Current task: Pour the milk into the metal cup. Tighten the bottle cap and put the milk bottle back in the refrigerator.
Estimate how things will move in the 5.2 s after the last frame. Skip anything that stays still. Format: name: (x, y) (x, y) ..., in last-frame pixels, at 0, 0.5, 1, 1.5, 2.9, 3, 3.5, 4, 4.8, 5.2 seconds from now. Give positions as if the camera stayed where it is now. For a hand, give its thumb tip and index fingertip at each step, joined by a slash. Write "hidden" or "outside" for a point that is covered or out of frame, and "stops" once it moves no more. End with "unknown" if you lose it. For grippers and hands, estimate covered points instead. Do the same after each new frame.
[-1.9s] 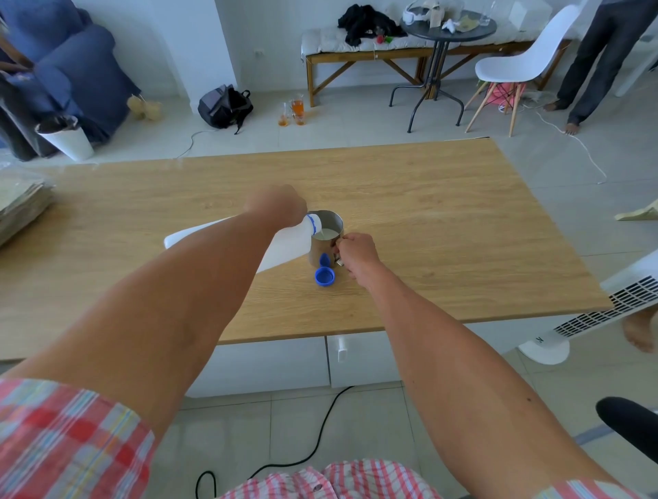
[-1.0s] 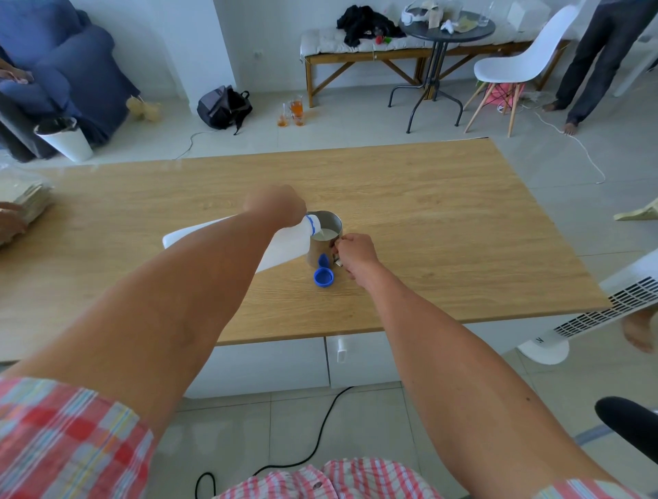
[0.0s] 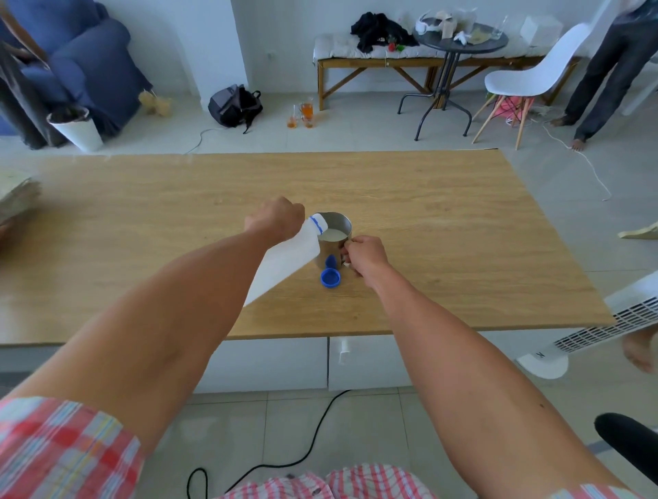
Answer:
white plastic milk bottle: (278, 259) (259, 246) (265, 240) (265, 241) (265, 244) (264, 245) (266, 245) (268, 245) (266, 240) (261, 242)
blue bottle cap: (330, 278) (330, 278) (331, 279) (301, 197) (252, 198) (252, 190) (254, 189) (249, 186) (259, 185) (254, 184)
left hand: (289, 213)/(288, 226) (233, 196)/(230, 215) (228, 223)/(233, 239) (229, 223)/(238, 240) (232, 223)/(235, 240) (233, 225)/(235, 242) (232, 223)/(236, 240) (228, 222)/(233, 236) (232, 219)/(231, 235) (228, 218)/(221, 235)
right hand: (352, 249)/(341, 254) (338, 279)/(348, 278) (319, 281)/(332, 283) (289, 200)/(304, 196) (221, 177)/(270, 188) (232, 197)/(248, 180) (235, 193)/(268, 185) (230, 182)/(268, 190) (306, 244)/(293, 263) (291, 241)/(280, 250)

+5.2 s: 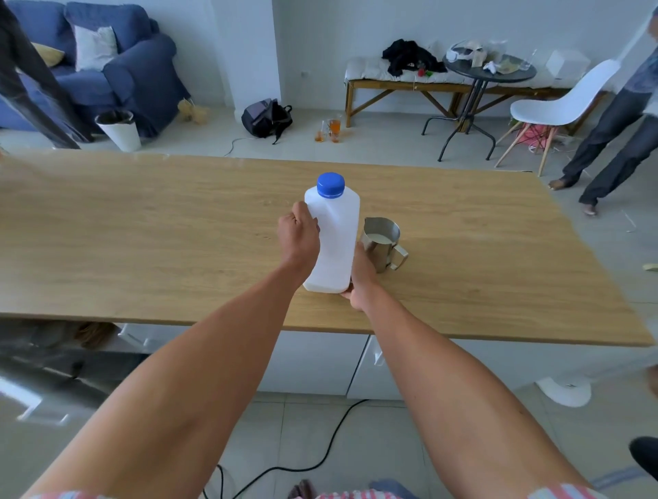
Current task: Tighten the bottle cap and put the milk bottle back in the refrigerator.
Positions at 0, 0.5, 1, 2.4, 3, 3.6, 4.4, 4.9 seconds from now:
white plastic milk bottle: (332, 237) (328, 244) (235, 305) hidden hidden hidden hidden hidden
blue bottle cap: (330, 184) (320, 188) (190, 249) hidden hidden hidden hidden hidden
left hand: (303, 214)/(300, 227) (301, 210)/(300, 238) (183, 288)/(209, 324) unknown
right hand: (348, 241)/(335, 249) (349, 245)/(331, 260) (267, 291)/(254, 318) unknown

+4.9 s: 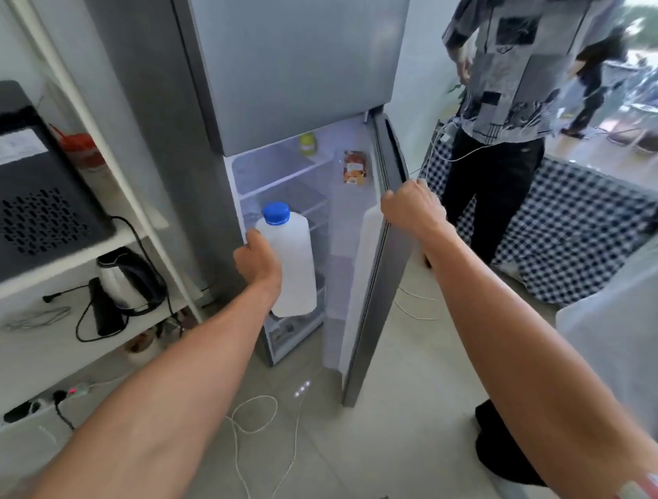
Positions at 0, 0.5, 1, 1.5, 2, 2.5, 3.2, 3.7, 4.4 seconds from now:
white plastic milk bottle: (288, 262) (365, 255) (377, 265) (394, 273) (389, 272) (389, 272) hidden hidden hidden
blue bottle cap: (276, 212) (337, 224) (352, 245) (396, 243) (395, 244) (395, 244) hidden hidden hidden
grey lower refrigerator door: (372, 262) (406, 250) (408, 236) (408, 234) (403, 246) (364, 259) (337, 242) (328, 238) (323, 235)
left hand: (254, 234)/(270, 246) (325, 244)/(341, 242) (344, 262)/(356, 261) (376, 259)/(387, 266) (362, 242)/(366, 246) (325, 219)/(332, 234) (254, 186)/(256, 185) (295, 200)/(269, 174) (277, 179)/(248, 160)
right hand: (396, 192)/(406, 194) (466, 192)/(469, 199) (470, 188)/(478, 183) (470, 187)/(476, 182) (459, 191)/(469, 186) (379, 187)/(387, 202) (332, 184)/(333, 162) (314, 188)/(311, 155) (303, 181)/(294, 149)

